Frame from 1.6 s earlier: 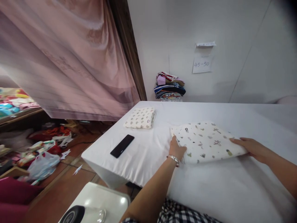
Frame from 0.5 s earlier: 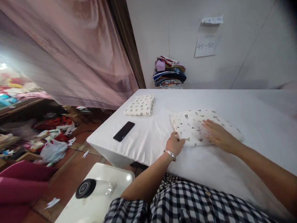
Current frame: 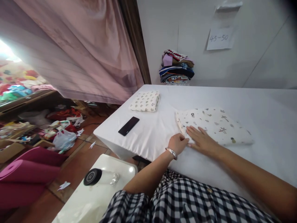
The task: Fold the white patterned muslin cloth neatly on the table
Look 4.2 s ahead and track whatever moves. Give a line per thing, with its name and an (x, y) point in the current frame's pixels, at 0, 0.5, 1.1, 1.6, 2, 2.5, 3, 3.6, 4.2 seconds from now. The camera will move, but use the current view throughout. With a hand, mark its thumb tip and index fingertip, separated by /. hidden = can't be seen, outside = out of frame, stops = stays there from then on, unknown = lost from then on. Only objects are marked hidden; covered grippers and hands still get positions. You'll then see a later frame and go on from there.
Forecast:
white muslin cloth with colorful plant print: (211, 126) (211, 127) (211, 126) (212, 127) (212, 126) (212, 127) (211, 128) (206, 129) (204, 129)
left hand: (187, 139)/(186, 142) (179, 124)/(179, 124) (183, 117)/(181, 121) (184, 115)/(181, 116) (184, 114)/(180, 114) (180, 115)/(174, 111) (179, 113)/(174, 109) (178, 112)/(179, 111) (178, 113)/(180, 111)

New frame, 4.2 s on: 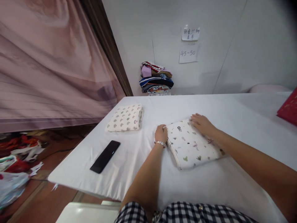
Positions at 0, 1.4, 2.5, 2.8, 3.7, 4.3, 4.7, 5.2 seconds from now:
white muslin cloth with colorful plant print: (194, 142) (193, 143) (194, 144) (194, 144) (198, 143) (195, 134) stops
right hand: (193, 122)/(189, 118) (176, 124)/(174, 122) (181, 121)/(180, 123) (191, 118)/(192, 121) unknown

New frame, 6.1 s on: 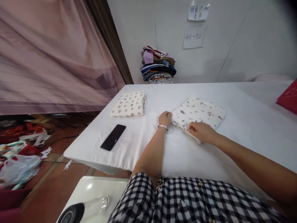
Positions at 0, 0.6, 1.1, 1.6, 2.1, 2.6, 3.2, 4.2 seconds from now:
left hand: (171, 113)/(172, 114) (170, 113)/(171, 114) (181, 119)/(181, 115) (180, 119)/(181, 115) (180, 119)/(181, 115) (181, 120)/(181, 115) (180, 120)/(181, 115) (174, 113)/(174, 110)
right hand: (189, 129)/(193, 132) (187, 134)/(188, 134) (188, 136)/(188, 137) (198, 108)/(198, 104) (190, 105)/(191, 100) (185, 103)/(187, 99) (182, 110)/(185, 104) unknown

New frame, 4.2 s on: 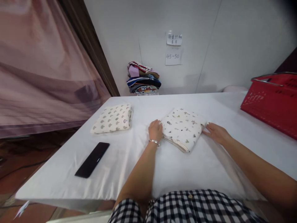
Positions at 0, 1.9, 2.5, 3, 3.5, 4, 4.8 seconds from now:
white muslin cloth with colorful plant print: (183, 129) (194, 125) stops
left hand: (161, 124)/(161, 122) (173, 134)/(173, 136) (177, 137)/(174, 138) (176, 137)/(174, 139) stops

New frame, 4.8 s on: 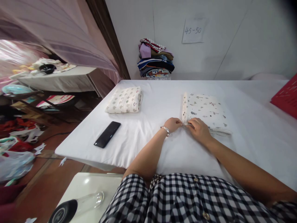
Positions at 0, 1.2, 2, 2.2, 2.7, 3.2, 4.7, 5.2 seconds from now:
left hand: (182, 125)/(181, 126) (182, 125)/(181, 127) (183, 122)/(181, 125) (183, 121)/(181, 125) (184, 123)/(181, 127) (183, 122)/(181, 127) (188, 121)/(181, 128) (186, 124)/(181, 128)
right hand: (187, 125)/(187, 124) (186, 126)/(186, 125) (189, 122)/(191, 123) (189, 121)/(191, 123) (189, 123)/(189, 122) (186, 125)/(186, 123) (187, 126)/(187, 125) (204, 122)/(200, 120)

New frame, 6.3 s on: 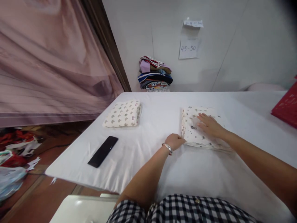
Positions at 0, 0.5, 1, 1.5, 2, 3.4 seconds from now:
white muslin cloth with colorful plant print: (204, 128) (202, 127) (203, 128) (202, 127) (203, 127) (210, 131)
right hand: (197, 123)/(195, 117) (183, 119)/(183, 114) (180, 114)/(180, 110) (181, 111)/(181, 107) (191, 112)/(191, 109) (225, 134)/(222, 132)

